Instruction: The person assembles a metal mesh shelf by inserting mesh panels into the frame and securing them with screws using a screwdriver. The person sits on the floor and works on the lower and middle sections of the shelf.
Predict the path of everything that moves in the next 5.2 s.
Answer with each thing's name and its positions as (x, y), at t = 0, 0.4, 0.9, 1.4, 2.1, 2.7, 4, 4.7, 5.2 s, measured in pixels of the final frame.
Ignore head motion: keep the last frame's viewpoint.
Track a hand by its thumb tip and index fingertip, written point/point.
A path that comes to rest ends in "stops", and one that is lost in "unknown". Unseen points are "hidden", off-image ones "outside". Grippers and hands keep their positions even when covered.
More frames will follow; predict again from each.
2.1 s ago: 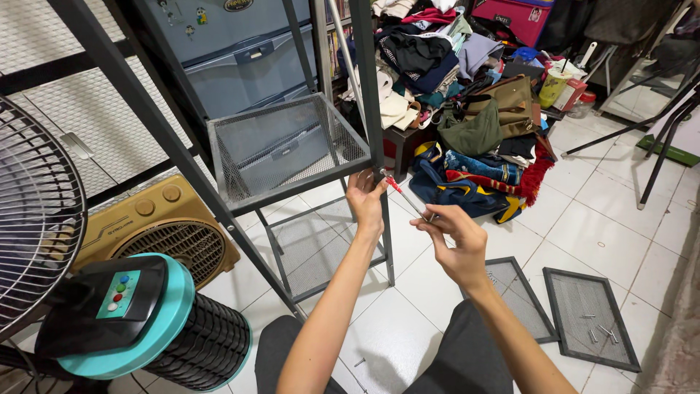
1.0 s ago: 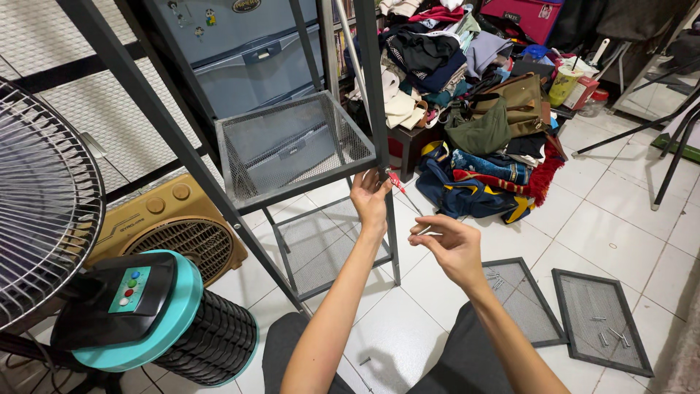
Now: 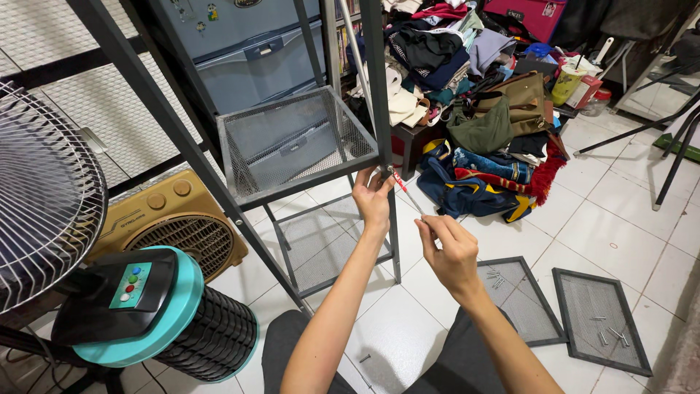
dark gray metal mesh shelf frame: (297, 147) (296, 146) (297, 146) (295, 145) (304, 150) (301, 143) (317, 142) (314, 131) (339, 129)
L-shaped screwdriver with red tip: (411, 198) (413, 195) (413, 196) (410, 193) (435, 240) (423, 237) (357, 237) (352, 235) (416, 213)
left hand: (394, 179)/(379, 162) (394, 178)/(379, 162) (393, 177)/(379, 163) (391, 181)/(378, 163) (279, 257)/(248, 246) (265, 251)/(251, 236) (361, 275)/(351, 248) (256, 199)/(230, 183) (297, 223)/(294, 225)
right hand: (419, 221)/(425, 219) (431, 215)/(433, 214) (430, 213)/(430, 215) (429, 213)/(430, 210) (411, 191)/(402, 191) (389, 198)/(393, 210) (340, 236)/(349, 235) (341, 235)/(351, 228) (411, 209)/(416, 206)

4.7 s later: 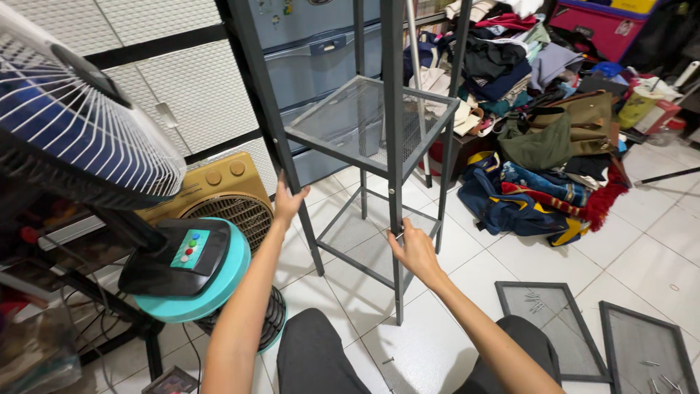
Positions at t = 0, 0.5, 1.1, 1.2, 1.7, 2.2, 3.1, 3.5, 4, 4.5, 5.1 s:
dark gray metal mesh shelf frame: (374, 129) (398, 130) (403, 132) (403, 132) (404, 130) (404, 130) (382, 130) (366, 129) (367, 130) (359, 133) (358, 133)
L-shaped screwdriver with red tip: (399, 235) (465, 223) (476, 219) (477, 219) (479, 217) (479, 217) (451, 231) (407, 233) (405, 233) (451, 252) (444, 149)
left hand: (307, 188)/(286, 169) (343, 216)/(339, 218) (353, 234)/(351, 233) (354, 234)/(352, 231) (355, 234)/(353, 232) (356, 234)/(352, 231) (326, 221)/(312, 211) (330, 244)/(312, 225) (401, 254)/(398, 245) (390, 261)/(386, 255) (369, 267)/(368, 264)
right hand: (388, 233)/(398, 228) (461, 218)/(466, 216) (473, 213)/(471, 210) (474, 213)/(471, 210) (475, 213)/(472, 208) (473, 213)/(472, 208) (435, 225)/(441, 219) (386, 230)/(400, 225) (385, 228)/(398, 225) (429, 212)/(434, 207) (432, 149)/(436, 141)

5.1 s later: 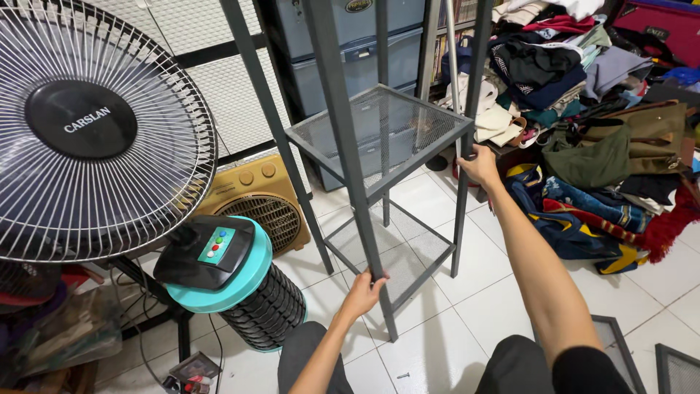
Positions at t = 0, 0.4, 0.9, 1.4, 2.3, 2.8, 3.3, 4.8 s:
L-shaped screwdriver with red tip: (471, 160) (485, 195) (477, 200) (471, 199) (472, 207) (475, 206) (475, 205) (473, 220)
left hand: (384, 278)/(384, 275) (342, 260)/(334, 247) (330, 247)/(321, 235) (331, 249)/(319, 236) (331, 250)/(318, 237) (331, 252)/(319, 239) (337, 252)/(320, 239) (332, 268)/(316, 255)
right hand: (458, 159)/(463, 152) (467, 194)/(476, 190) (461, 195)/(467, 194) (455, 195)/(461, 192) (456, 203)/(461, 199) (458, 202)/(463, 200) (458, 201)/(463, 199) (456, 214)/(463, 214)

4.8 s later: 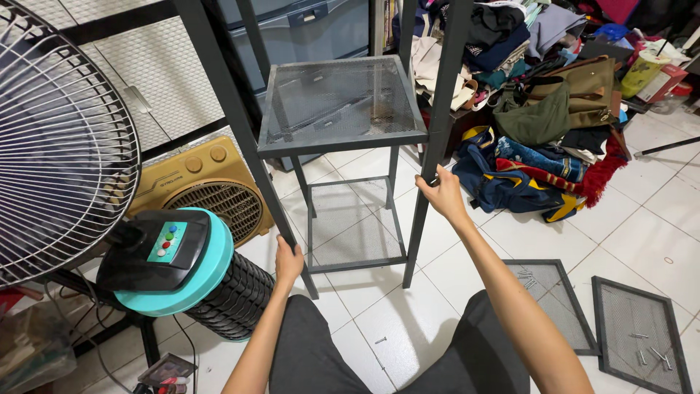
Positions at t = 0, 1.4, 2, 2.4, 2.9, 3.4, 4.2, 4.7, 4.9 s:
dark gray metal mesh shelf frame: (341, 112) (347, 163) (347, 163) (347, 163) (347, 163) (347, 163) (347, 111) (346, 97) (334, 97)
L-shaped screwdriver with red tip: (434, 182) (372, 282) (373, 281) (373, 279) (371, 272) (354, 264) (280, 208) (262, 169) (250, 161)
small silver screw: (381, 340) (381, 340) (381, 340) (385, 332) (388, 296) (376, 238) hidden hidden hidden
left hand: (300, 244)/(282, 233) (374, 293)/(379, 295) (371, 291)/(377, 292) (371, 290)/(377, 293) (368, 285)/(373, 286) (354, 280)/(359, 279) (280, 211)/(278, 220) (265, 176)/(257, 174) (256, 165)/(248, 163)
right hand: (418, 177)/(425, 177) (397, 272)/(397, 261) (383, 361)/(371, 349) (386, 342)/(386, 339) (385, 302)/(387, 296) (373, 240)/(371, 237) (444, 161)/(440, 165) (422, 187)/(417, 190) (401, 199)/(396, 201)

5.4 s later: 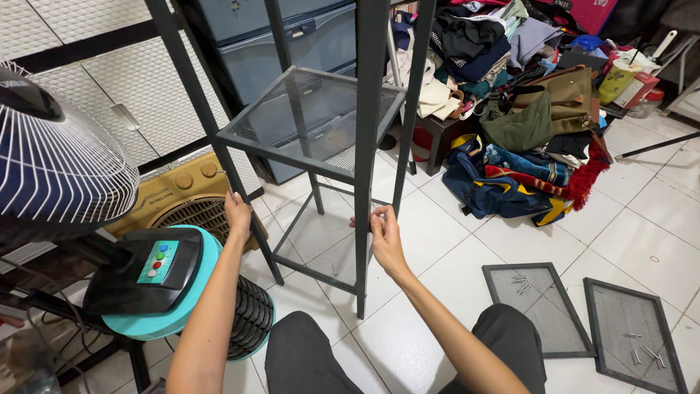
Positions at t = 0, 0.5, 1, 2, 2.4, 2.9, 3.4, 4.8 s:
dark gray metal mesh shelf frame: (317, 125) (311, 125) (313, 124) (338, 125) (332, 129) (333, 129) (338, 133) (332, 128)
L-shaped screwdriver with red tip: (230, 185) (332, 250) (373, 242) (325, 254) (320, 256) (336, 268) (392, 226) (334, 149)
left hand: (237, 193)/(241, 193) (335, 245)/(329, 243) (370, 248)/(364, 247) (322, 264)/(311, 255) (316, 266)/(307, 258) (328, 281)/(330, 276) (356, 264)/(317, 238) (327, 208)/(292, 161)
right hand: (375, 214)/(370, 217) (402, 183)/(403, 186) (401, 124)/(410, 115) (422, 164)/(431, 166) (416, 172)/(425, 174) (406, 233)/(404, 225) (429, 220)/(421, 222) (362, 208)/(362, 201)

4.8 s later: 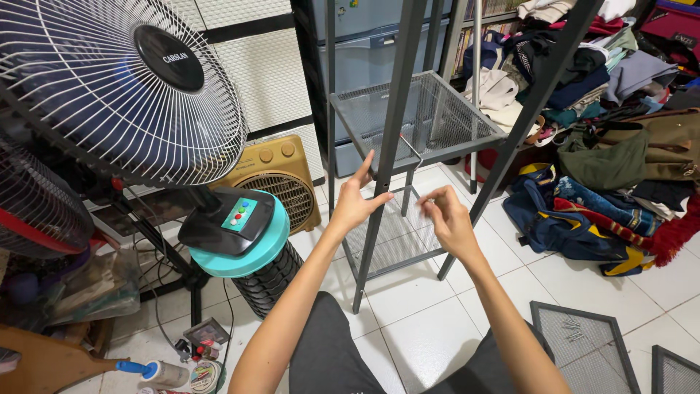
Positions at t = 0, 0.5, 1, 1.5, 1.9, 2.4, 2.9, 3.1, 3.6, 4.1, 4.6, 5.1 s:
small silver screw: (421, 202) (394, 193) (388, 186) (388, 184) (388, 184) (386, 181) (385, 181) (385, 180) (384, 181) stops
left hand: (393, 197)/(371, 149) (390, 196)/(372, 146) (388, 195)/(376, 149) (387, 195)/(371, 147) (388, 196)/(370, 146) (389, 190)/(367, 142) (390, 189)/(366, 140) (388, 189)/(366, 142) (367, 170)/(358, 156) (370, 169)/(361, 155) (368, 160)/(358, 161) (367, 160)/(358, 155)
right hand: (428, 203)/(429, 197) (401, 198)/(405, 191) (389, 194)/(393, 191) (386, 192)/(389, 186) (386, 193)/(389, 187) (392, 189)/(388, 181) (391, 188)/(388, 179) (391, 188)/(388, 179) (384, 185)/(387, 182) stops

